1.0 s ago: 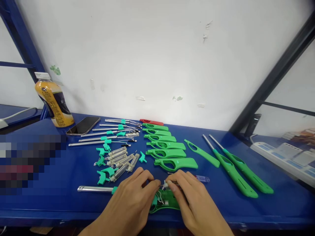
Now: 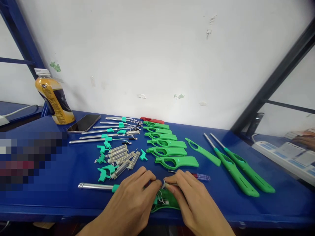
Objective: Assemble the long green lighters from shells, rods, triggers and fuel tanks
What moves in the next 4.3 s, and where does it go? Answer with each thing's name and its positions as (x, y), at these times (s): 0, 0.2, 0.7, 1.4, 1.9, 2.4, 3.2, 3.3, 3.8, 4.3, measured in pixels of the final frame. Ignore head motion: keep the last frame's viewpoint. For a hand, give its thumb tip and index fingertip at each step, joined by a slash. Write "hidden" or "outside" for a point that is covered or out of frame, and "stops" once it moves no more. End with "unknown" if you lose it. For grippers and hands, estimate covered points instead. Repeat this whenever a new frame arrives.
clear fuel tank: (166, 185) (166, 185) (167, 184) (166, 185) (169, 183) (171, 193) (173, 194) (173, 194) (174, 194) (179, 194)
left hand: (150, 186)/(160, 193) (151, 187)/(162, 191) (157, 181)/(162, 189) (156, 185)/(164, 191) (158, 186)/(166, 188) (161, 200)/(163, 195) (161, 200)/(166, 196) (161, 201)/(167, 197) (160, 200)/(165, 202) (159, 200)/(162, 200)
right hand: (170, 185)/(165, 189) (170, 185)/(164, 188) (171, 183)/(166, 185) (169, 187)/(163, 187) (172, 181)/(168, 184) (175, 189)/(167, 189) (181, 189)/(176, 189) (180, 188)/(176, 192) (179, 188)/(175, 194) (191, 181)/(185, 181)

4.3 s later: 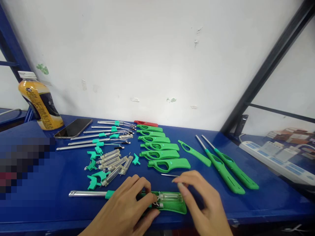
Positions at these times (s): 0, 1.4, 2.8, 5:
long green lighter with metal rod: (153, 203) (138, 201) (136, 202) (133, 201)
green lighter shell half: (195, 153) (179, 165) (152, 203) (151, 202)
left hand: (152, 205)/(155, 204) (109, 186)/(122, 179) (119, 193)/(133, 197) (110, 171)/(121, 169)
right hand: (182, 183)/(176, 184) (190, 174)/(180, 157) (166, 211)/(152, 192) (199, 183)/(195, 172)

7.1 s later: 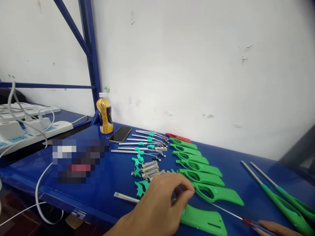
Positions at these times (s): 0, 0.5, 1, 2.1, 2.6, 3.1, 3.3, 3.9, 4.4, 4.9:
long green lighter with metal rod: (190, 217) (190, 217) (190, 217) (190, 217) (190, 217) (190, 217) (190, 217) (190, 217) (190, 217) (173, 211)
small screwdriver with red and clear handle: hidden hidden (258, 191) (260, 189) (257, 191) (261, 191) (254, 190) (256, 192) (263, 198) (280, 216)
tiny screw: hidden (197, 191) (193, 185) (192, 181) (191, 180) (192, 181) (191, 181) (194, 187) (205, 204) (224, 222)
left hand: (193, 191)/(193, 199) (200, 185)/(196, 194) (195, 178)/(193, 184) (196, 179)/(193, 187) (194, 178)/(189, 184) (198, 179)/(193, 186) (196, 180)/(191, 187) (195, 183)/(195, 194) (209, 200)/(204, 211) (213, 218)/(223, 227)

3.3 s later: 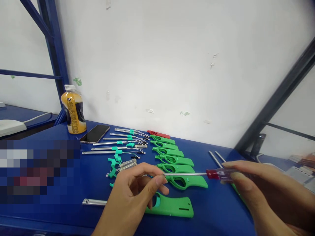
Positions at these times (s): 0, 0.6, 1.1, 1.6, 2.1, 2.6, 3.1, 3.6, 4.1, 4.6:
long green lighter with metal rod: (160, 206) (160, 206) (160, 206) (147, 207) (145, 204) (144, 203) (143, 204) (139, 207) stops
small screwdriver with red and clear handle: (210, 174) (211, 175) (214, 179) (221, 191) (206, 185) (202, 186) (202, 188) stops
tiny screw: (163, 175) (166, 180) (175, 194) (191, 206) hidden hidden hidden hidden hidden hidden
left hand: (167, 173)/(164, 180) (167, 176)/(167, 186) (178, 189)/(175, 200) (182, 205)/(190, 211) (183, 198)/(188, 204) (182, 196)/(188, 202) (174, 210)/(187, 200) (171, 213)/(183, 203) stops
right hand: (228, 170)/(228, 168) (232, 169)/(230, 161) (230, 174)/(229, 163) (229, 179)/(224, 171) (209, 176)/(203, 175) (198, 175)/(197, 176) (199, 176)/(190, 179) (199, 178)/(191, 177) (201, 177)/(188, 171) (205, 180)/(191, 164)

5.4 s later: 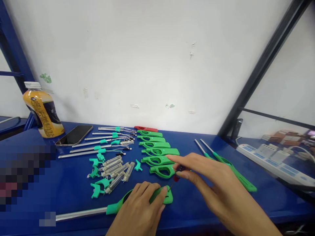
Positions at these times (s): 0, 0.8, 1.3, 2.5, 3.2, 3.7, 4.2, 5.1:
small screwdriver with red and clear handle: (176, 178) (176, 177) (176, 175) (177, 174) (177, 176) (176, 175) (180, 177) (197, 163)
left hand: (156, 202)/(168, 189) (157, 202)/(168, 188) (158, 202)/(168, 188) (156, 202)/(168, 191) (156, 204)/(168, 193) (156, 202)/(168, 191) (157, 202)/(168, 191) (156, 201)/(164, 182)
right hand: (181, 170)/(164, 161) (181, 168)/(165, 164) (178, 164)/(170, 166) (181, 163)/(170, 163) (184, 165)/(170, 160) (182, 165)/(170, 159) (172, 161)/(190, 174) (197, 145)/(213, 168)

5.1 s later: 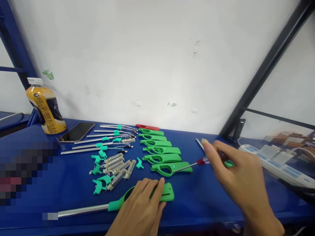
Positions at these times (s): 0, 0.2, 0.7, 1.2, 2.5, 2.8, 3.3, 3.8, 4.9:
small screwdriver with red and clear handle: (199, 162) (202, 163) (193, 175) (181, 176) (179, 173) (179, 172) (179, 172) (179, 173) (182, 174)
right hand: (200, 144)/(216, 167) (203, 149)/(214, 169) (191, 167)/(192, 171) (186, 165)/(170, 167) (185, 164)/(170, 157) (182, 162)/(172, 160) (183, 164)/(170, 157) (186, 162)/(171, 157) (179, 162)/(183, 168)

